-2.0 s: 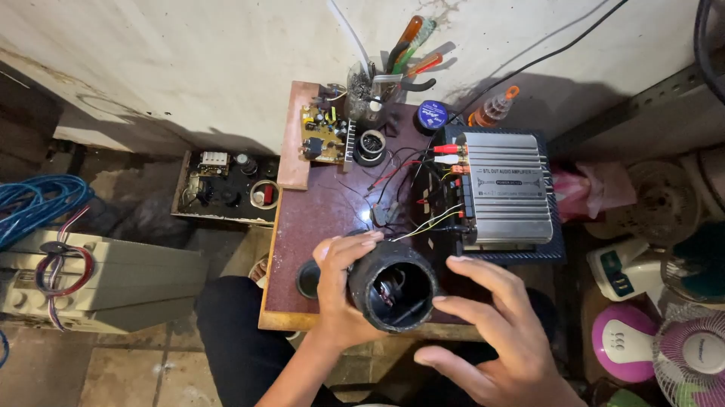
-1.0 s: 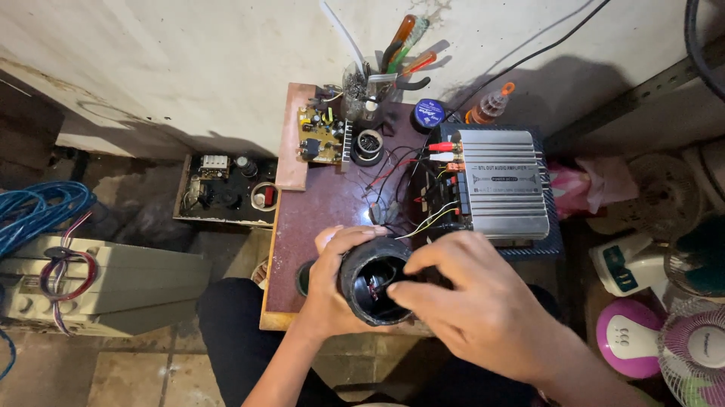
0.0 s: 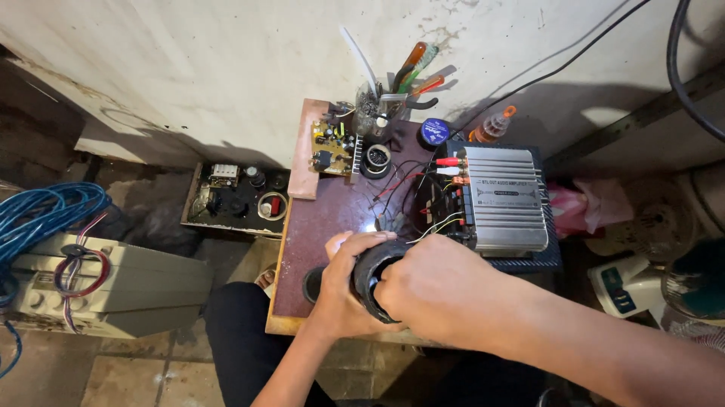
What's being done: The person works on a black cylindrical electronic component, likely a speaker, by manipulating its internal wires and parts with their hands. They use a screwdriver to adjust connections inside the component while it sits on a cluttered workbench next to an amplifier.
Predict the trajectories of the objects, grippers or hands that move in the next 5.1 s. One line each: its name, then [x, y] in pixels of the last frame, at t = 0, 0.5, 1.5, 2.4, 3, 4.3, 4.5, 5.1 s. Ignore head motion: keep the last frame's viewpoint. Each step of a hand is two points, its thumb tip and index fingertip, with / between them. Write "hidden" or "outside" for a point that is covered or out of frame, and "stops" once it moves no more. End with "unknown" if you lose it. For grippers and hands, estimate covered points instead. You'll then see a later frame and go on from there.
black cylindrical speaker housing: [372, 277] [369, 276] [369, 276] [369, 268] [385, 271] [407, 272] stops
left hand: [410, 317]/[382, 240] [411, 319]/[382, 239] [414, 321]/[385, 237] [410, 299]/[372, 232] [419, 310]/[368, 234] [409, 280]/[380, 242] [408, 281]/[381, 243] [418, 295]/[380, 236]
right hand: [407, 298]/[408, 305] [395, 298]/[394, 285] [405, 285]/[415, 295] [401, 277]/[406, 280] [412, 261]/[423, 263] [405, 320]/[415, 289] [407, 326]/[413, 291] [402, 320]/[408, 293]

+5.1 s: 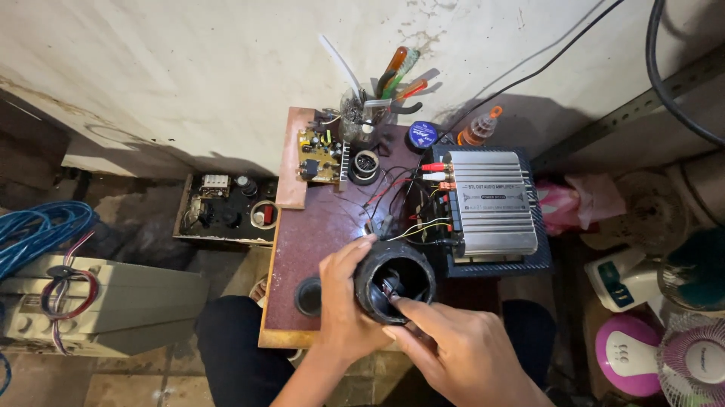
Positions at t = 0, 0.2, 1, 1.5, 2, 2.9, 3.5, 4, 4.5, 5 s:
left hand: [406, 306]/[366, 248] [404, 331]/[394, 271] [393, 300]/[377, 301] [391, 301]/[379, 305] [392, 310]/[377, 304] [378, 297]/[368, 303] [379, 299]/[371, 303] [378, 299]/[373, 306] [371, 303]/[379, 295] [393, 329]/[385, 293]
right hand: [392, 332]/[397, 304] [392, 333]/[395, 303] [390, 328]/[398, 301] [393, 329]/[413, 297] [396, 329]/[409, 304] [395, 326]/[404, 301] stops

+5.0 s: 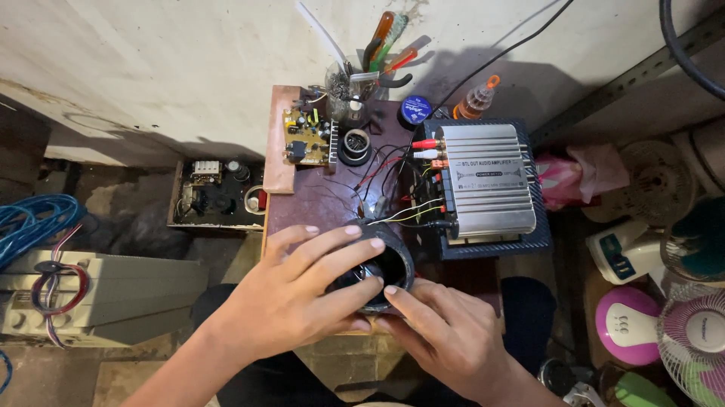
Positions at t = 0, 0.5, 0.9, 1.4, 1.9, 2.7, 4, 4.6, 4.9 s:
black cylindrical speaker housing: [382, 265] [383, 267] [385, 268] [384, 268] [384, 268] [385, 267] [380, 232] [371, 204] [368, 219]
left hand: [381, 321]/[372, 284] [390, 318]/[362, 300] [387, 325]/[370, 287] [389, 320]/[369, 295] [390, 319]/[367, 294] [386, 295]/[365, 297] [379, 275]/[363, 254] [281, 227]/[278, 184] [294, 240]/[296, 213]
right hand: [383, 318]/[391, 290] [384, 321]/[392, 293] [387, 318]/[394, 290] [382, 321]/[393, 290] [385, 320]/[393, 289] [385, 318]/[393, 288] [381, 272]/[388, 255] [379, 234]/[400, 217] [373, 250]/[389, 227]

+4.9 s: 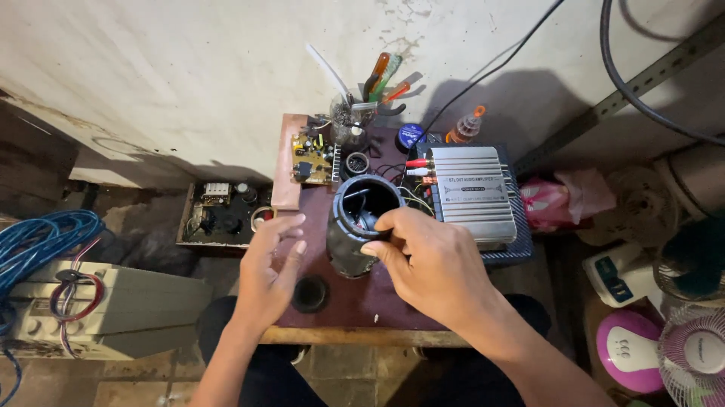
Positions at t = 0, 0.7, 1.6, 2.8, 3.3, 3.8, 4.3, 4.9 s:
black cylindrical speaker housing: [364, 222] [368, 239] [356, 221] [357, 227] [361, 222] stops
left hand: [299, 243]/[301, 220] [338, 284]/[345, 227] [353, 265]/[362, 186] [348, 259]/[368, 181] [339, 251]/[346, 178] [274, 263]/[262, 247] [277, 274]/[260, 260] [280, 274]/[261, 261]
right hand: [368, 249]/[383, 229] [362, 278]/[372, 263] [387, 258]/[388, 236] [355, 214]/[351, 189] [404, 194]/[401, 168] [370, 255]/[368, 205] [356, 265]/[355, 214] [358, 268]/[354, 213]

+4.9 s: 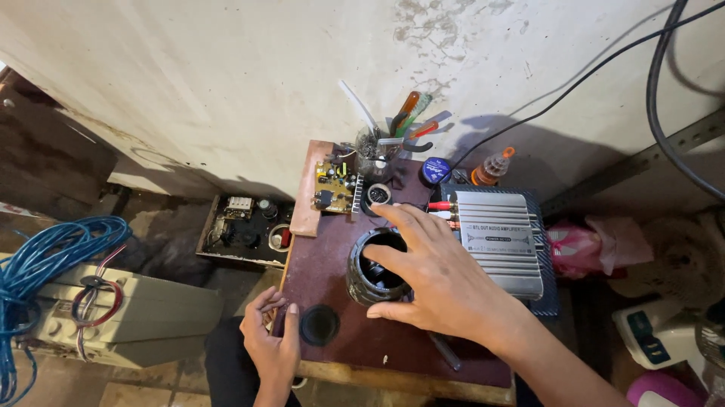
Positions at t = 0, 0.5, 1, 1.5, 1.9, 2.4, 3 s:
right hand: [371, 316]/[370, 259] [371, 315]/[380, 274] [370, 314]/[382, 274] [389, 306]/[394, 256] [371, 318]/[379, 273] [372, 321]/[380, 277] [377, 311]/[380, 265]

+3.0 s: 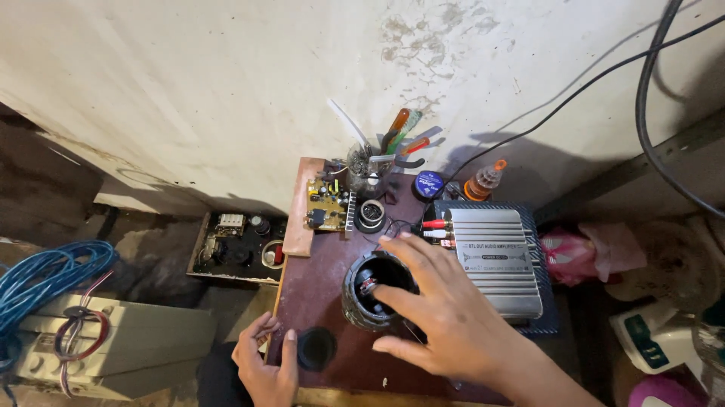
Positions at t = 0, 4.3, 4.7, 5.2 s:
left hand: [289, 330]/[269, 314] [388, 334]/[366, 292] [382, 325]/[362, 285] [389, 331]/[361, 286]
right hand: [374, 342]/[376, 293] [410, 349]/[408, 336] [369, 331]/[384, 288] [373, 324]/[382, 285]

